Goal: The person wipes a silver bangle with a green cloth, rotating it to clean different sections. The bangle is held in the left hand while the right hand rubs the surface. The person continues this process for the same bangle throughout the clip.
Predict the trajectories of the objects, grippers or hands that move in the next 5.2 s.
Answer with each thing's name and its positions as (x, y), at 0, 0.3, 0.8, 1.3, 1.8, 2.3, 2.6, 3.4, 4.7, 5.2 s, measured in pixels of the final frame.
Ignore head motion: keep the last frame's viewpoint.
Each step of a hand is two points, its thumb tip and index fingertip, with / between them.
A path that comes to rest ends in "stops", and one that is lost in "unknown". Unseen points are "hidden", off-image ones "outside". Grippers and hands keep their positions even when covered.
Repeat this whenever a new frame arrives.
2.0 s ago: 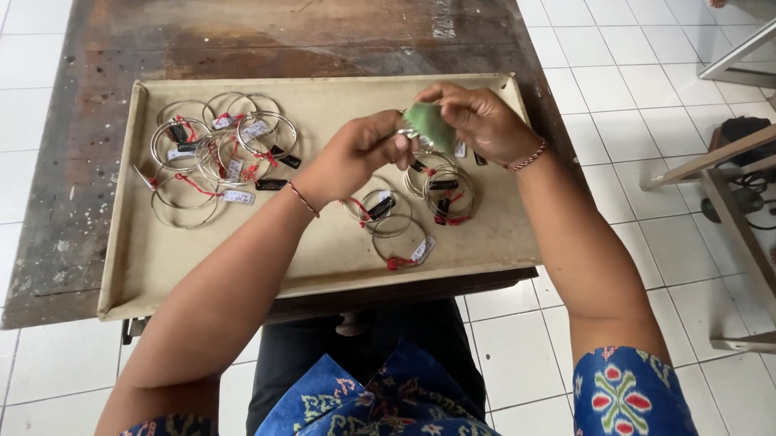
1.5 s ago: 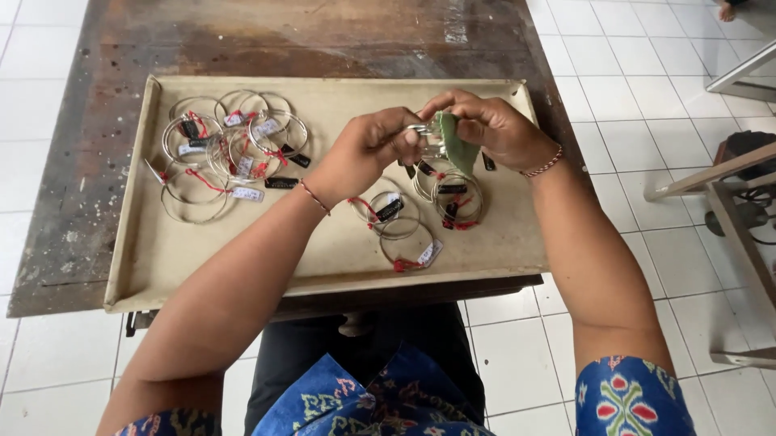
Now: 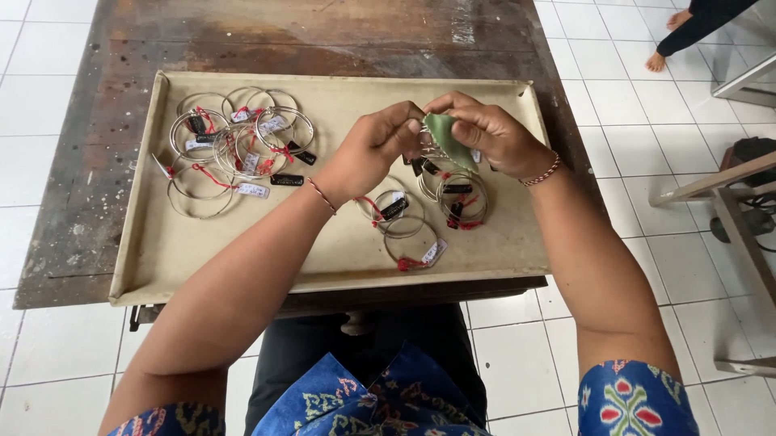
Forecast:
green polishing cloth: (449, 140) (438, 145) (438, 152) (436, 152) (450, 137) (439, 150) (443, 148) (450, 144) (443, 149) (436, 145)
left hand: (418, 124)/(429, 139) (416, 146)/(424, 150) (424, 151)/(418, 170) (417, 149)/(420, 159) (420, 131)/(431, 148) (419, 151)/(427, 159) (422, 143)/(422, 154) (420, 125)/(425, 148) (421, 133)/(422, 158) (425, 150)/(428, 164)
right hand: (455, 121)/(447, 154) (439, 126)/(439, 155) (435, 131)/(435, 159) (433, 135)/(422, 156) (448, 116)/(419, 127) (439, 124)/(430, 156) (442, 130)/(431, 150) (442, 124)/(426, 144) (439, 129)/(440, 158) (438, 123)/(433, 149)

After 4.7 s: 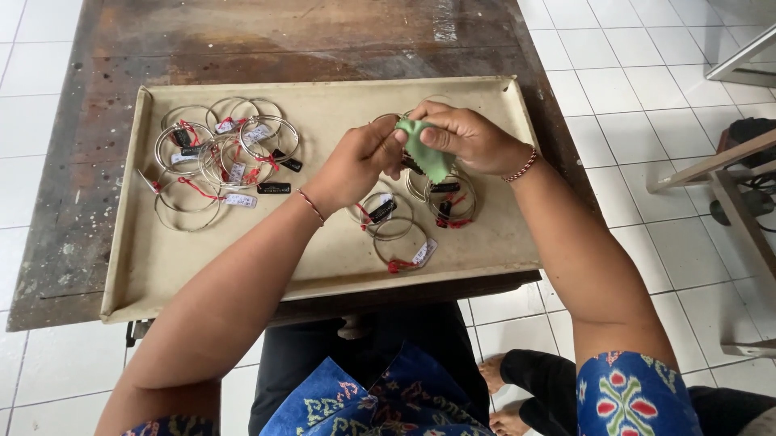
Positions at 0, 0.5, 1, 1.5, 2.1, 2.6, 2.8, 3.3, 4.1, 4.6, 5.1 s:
green polishing cloth: (426, 148) (420, 144) (421, 148) (426, 142) (435, 133) (425, 133) (423, 135) (432, 146) (432, 148) (426, 148) (426, 151)
silver bangle: (406, 148) (407, 148) (409, 148) (410, 148) (412, 132) (413, 140) stops
left hand: (404, 133)/(406, 158) (409, 150)/(413, 164) (415, 148)/(413, 180) (407, 145)/(417, 146) (401, 126)/(415, 142) (407, 135)/(416, 155) (405, 136)/(410, 154) (404, 130)/(416, 148) (405, 139)/(414, 150) (405, 135)/(413, 149) (410, 144)/(415, 149)
right hand: (419, 128)/(424, 157) (420, 123)/(418, 149) (413, 135)/(407, 159) (427, 123)/(425, 153) (436, 115)/(411, 119) (428, 119)/(416, 103) (423, 116)/(431, 117) (426, 124)/(428, 149) (426, 130)/(435, 152) (428, 130)/(433, 157) (422, 135)/(426, 157)

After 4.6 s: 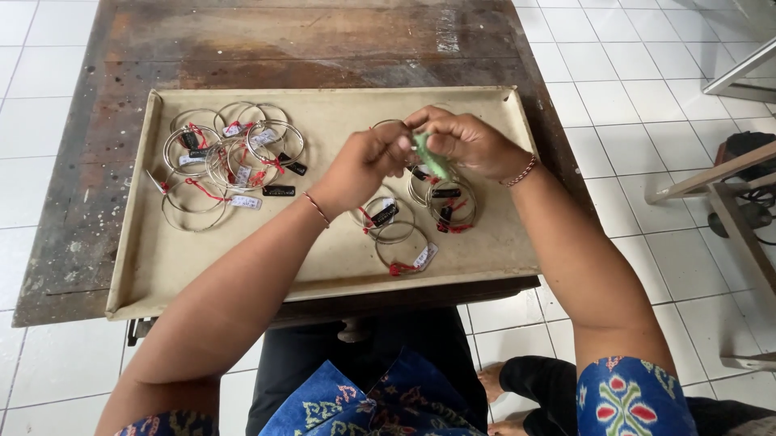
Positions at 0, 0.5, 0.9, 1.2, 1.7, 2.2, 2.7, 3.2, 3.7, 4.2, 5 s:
left hand: (408, 141)/(416, 155) (413, 150)/(418, 155) (411, 143)/(418, 156) (406, 133)/(418, 148) (406, 135)/(417, 152) (409, 143)/(415, 153) (410, 148)/(419, 168) (409, 153)/(414, 170) (420, 155)/(420, 167) (411, 136)/(418, 157) (409, 134)/(418, 155)
right hand: (430, 137)/(435, 163) (424, 141)/(428, 162) (433, 133)/(440, 161) (439, 130)/(439, 160) (438, 129)/(439, 155) (426, 141)/(434, 159) (429, 141)/(441, 168) (430, 143)/(444, 166) (430, 144)/(438, 169) (445, 133)/(450, 156) (443, 130)/(439, 160)

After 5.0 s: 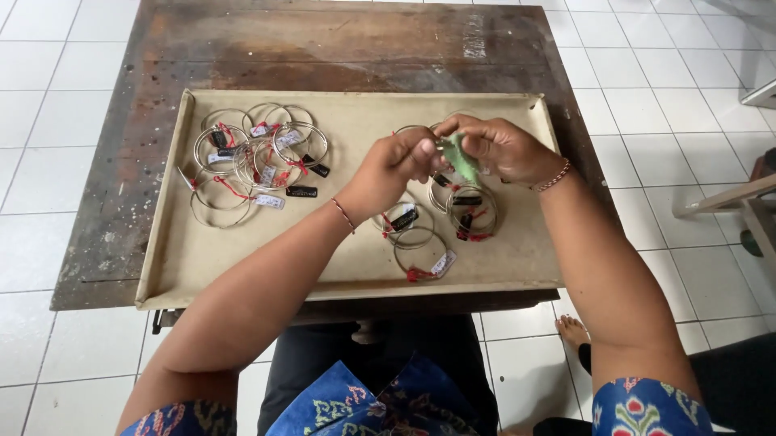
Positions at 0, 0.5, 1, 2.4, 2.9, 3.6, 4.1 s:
green polishing cloth: (460, 157) (461, 160) (463, 177) (467, 161) stops
silver bangle: (443, 150) (445, 155) (447, 165) (449, 158) (447, 158) (446, 153) (446, 162)
left hand: (435, 142)/(442, 163) (438, 146)/(443, 167) (448, 166)/(448, 181) (443, 154)/(444, 177) (440, 148)/(439, 175) (437, 144)/(438, 171) (450, 165)/(434, 184)
right hand: (469, 139)/(463, 169) (465, 142)/(470, 168) (451, 162)/(460, 183) (465, 149)/(474, 176) (465, 150)/(475, 177) (467, 144)/(471, 170) (457, 156)/(450, 173)

